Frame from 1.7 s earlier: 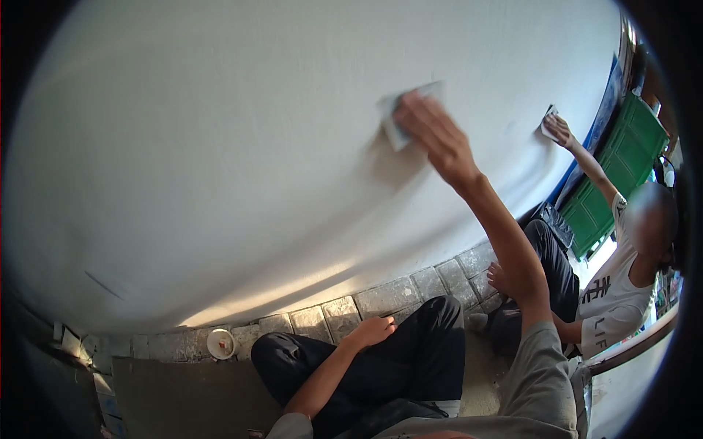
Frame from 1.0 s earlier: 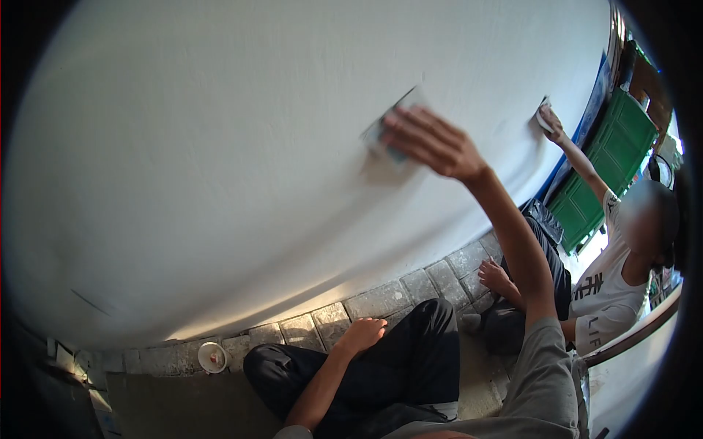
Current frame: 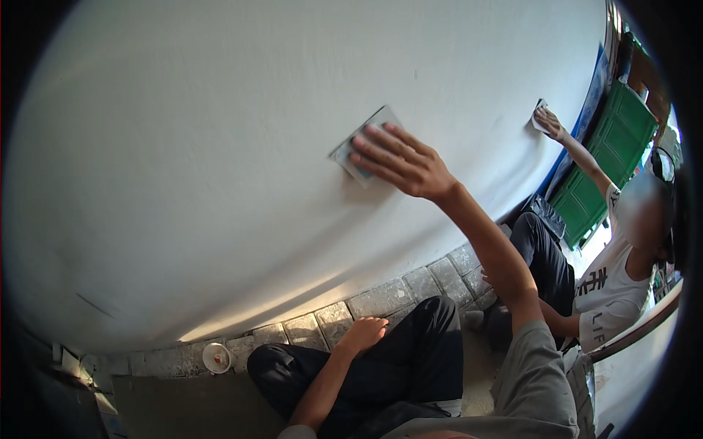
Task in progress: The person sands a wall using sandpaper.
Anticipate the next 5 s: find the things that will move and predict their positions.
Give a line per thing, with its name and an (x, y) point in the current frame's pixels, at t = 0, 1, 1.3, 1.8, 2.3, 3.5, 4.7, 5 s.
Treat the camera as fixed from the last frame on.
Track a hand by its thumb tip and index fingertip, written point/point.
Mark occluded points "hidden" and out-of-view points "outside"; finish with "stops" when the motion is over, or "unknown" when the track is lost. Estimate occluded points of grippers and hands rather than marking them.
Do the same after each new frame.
folded gray sandpaper with blue print: (369, 145) (428, 83) (417, 88) (426, 84) (405, 99) (470, 94) (354, 195) (432, 69)
right hand: (395, 143)/(372, 132) (430, 106)/(407, 81) (428, 106)/(403, 83) (424, 109)/(399, 83) (433, 110)/(404, 86) (458, 118)/(447, 93) (371, 214)/(354, 202) (435, 97)/(422, 65)

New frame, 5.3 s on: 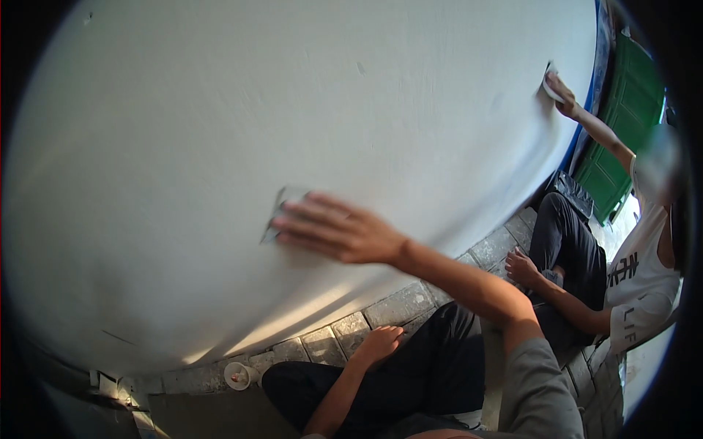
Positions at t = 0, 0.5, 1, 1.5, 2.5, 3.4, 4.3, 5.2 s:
folded gray sandpaper with blue print: (288, 216) (347, 198) (351, 206) (360, 224) (313, 285) (396, 262) (432, 250) (419, 254)
left hand: (399, 338)/(401, 332) (400, 338)/(403, 331) (399, 337)/(403, 330) (400, 337)/(403, 330) (402, 336)/(403, 330) (399, 339)/(398, 336) (392, 349)/(389, 348) (396, 343)/(392, 343)
right hand: (319, 221)/(287, 215) (378, 195)/(349, 189) (371, 222)/(343, 217) (377, 235)/(353, 231) (331, 287)/(316, 280) (390, 276)/(403, 252) (424, 262)/(436, 243) (415, 260)/(426, 244)

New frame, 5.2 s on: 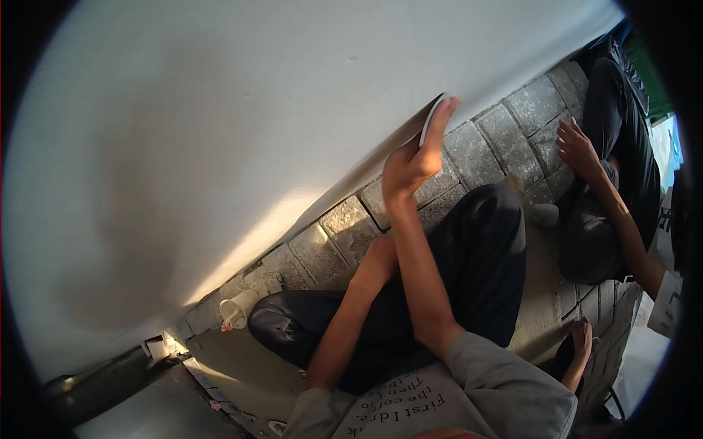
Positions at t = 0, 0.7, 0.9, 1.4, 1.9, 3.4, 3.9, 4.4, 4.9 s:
folded gray sandpaper with blue print: (435, 117) (441, 104) (411, 133) (412, 128) (414, 131) (395, 130) (374, 146) (347, 165) (312, 190)
left hand: (408, 248)/(403, 246) (401, 249)/(396, 244) (407, 244)/(403, 236) (387, 266)/(384, 254) (408, 274)/(408, 263) (410, 264)/(406, 255) (410, 266)/(405, 256) (411, 263)/(407, 257) (411, 263)/(404, 263)
right hand: (428, 127)/(447, 99) (431, 117)/(452, 90) (418, 135)/(431, 105) (404, 143)/(425, 109) (420, 152)/(433, 108) (400, 144)/(394, 104) (373, 158)/(357, 126) (348, 172)/(323, 157) (312, 203)/(290, 188)

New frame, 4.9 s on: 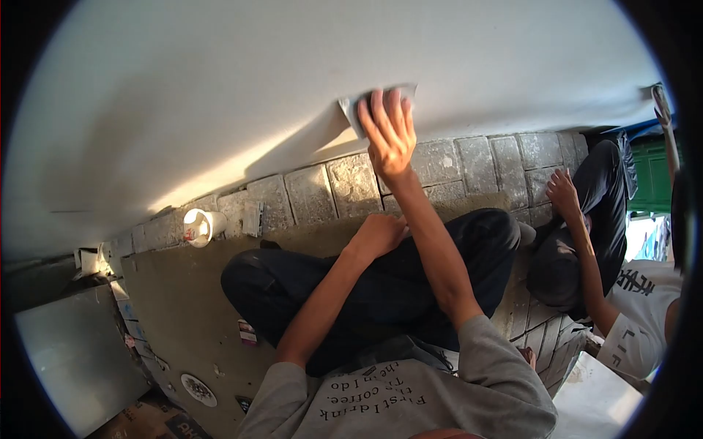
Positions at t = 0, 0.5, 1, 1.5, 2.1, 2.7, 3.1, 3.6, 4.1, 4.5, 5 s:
folded gray sandpaper with blue print: (376, 108) (350, 117) (370, 117) (313, 130) (310, 126) (279, 141) (326, 123) (363, 120) (312, 124) (265, 124) (353, 105)
right hand: (368, 120)/(358, 97) (344, 127)/(331, 108) (372, 136)/(350, 126) (343, 138)/(313, 138) (341, 131)/(307, 135) (314, 148)/(281, 151) (344, 139)/(315, 137) (376, 129)/(344, 127) (337, 131)/(306, 133) (295, 135)/(260, 133) (365, 118)/(328, 107)

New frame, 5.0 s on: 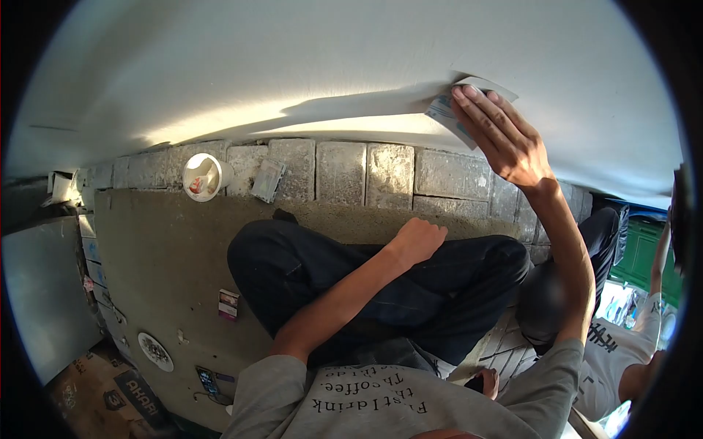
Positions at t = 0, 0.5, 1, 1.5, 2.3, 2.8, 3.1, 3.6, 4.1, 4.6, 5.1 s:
folded gray sandpaper with blue print: (468, 109) (380, 83) (380, 97) (429, 72) (435, 94) (416, 84) (341, 72) (399, 85) (369, 89) (386, 113) (406, 128)
left hand: (434, 239)/(432, 236) (434, 238)/(431, 234) (433, 239)/(432, 235) (435, 239)/(434, 235) (435, 239)/(435, 236) (434, 240)/(434, 237) (433, 241)/(433, 238) (439, 233)/(435, 235) (395, 230)/(394, 230) (361, 119)/(359, 120) (390, 165)/(400, 137)
right hand: (468, 125)/(447, 99) (403, 109)/(371, 95) (395, 117)/(368, 106) (422, 101)/(401, 79) (439, 118)/(416, 101) (425, 116)/(398, 92) (361, 101)/(328, 80) (387, 97)/(383, 70) (368, 103)/(364, 77) (391, 142)/(404, 113) (423, 143)/(405, 144)

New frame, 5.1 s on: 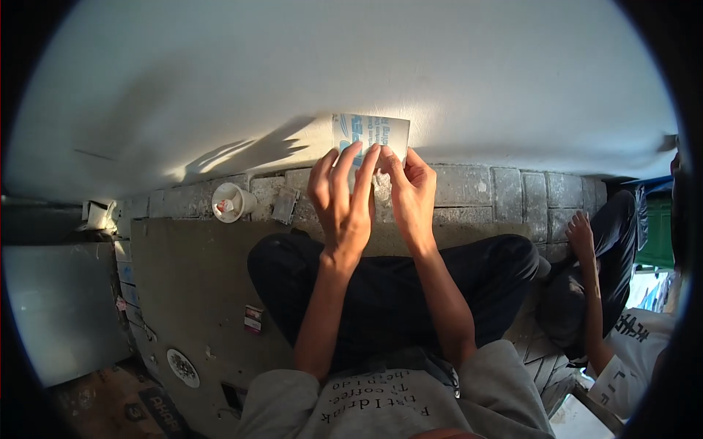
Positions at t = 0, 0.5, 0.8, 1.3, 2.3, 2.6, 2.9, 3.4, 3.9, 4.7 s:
folded gray sandpaper with blue print: (370, 139) (338, 111) (332, 109) (303, 117) (351, 100) (398, 97) (325, 91) (402, 117) (412, 125) (366, 119)
left hand: (362, 170)/(360, 145) (347, 130)/(354, 115) (341, 121)/(348, 107) (326, 122)/(331, 108) (360, 111)/(372, 98) (396, 107)/(408, 95) (344, 105)/(354, 83) (390, 124)/(407, 111) (413, 135)/(419, 118) (383, 127)/(389, 108)
right hand: (387, 149)/(377, 154) (409, 193)/(403, 180) (411, 204)/(403, 198) (416, 202)/(406, 198) (422, 201)/(412, 195) (423, 200)/(413, 195) (424, 199)/(414, 194) (423, 200)/(413, 194) (432, 199)/(423, 191) (473, 190)/(468, 183)

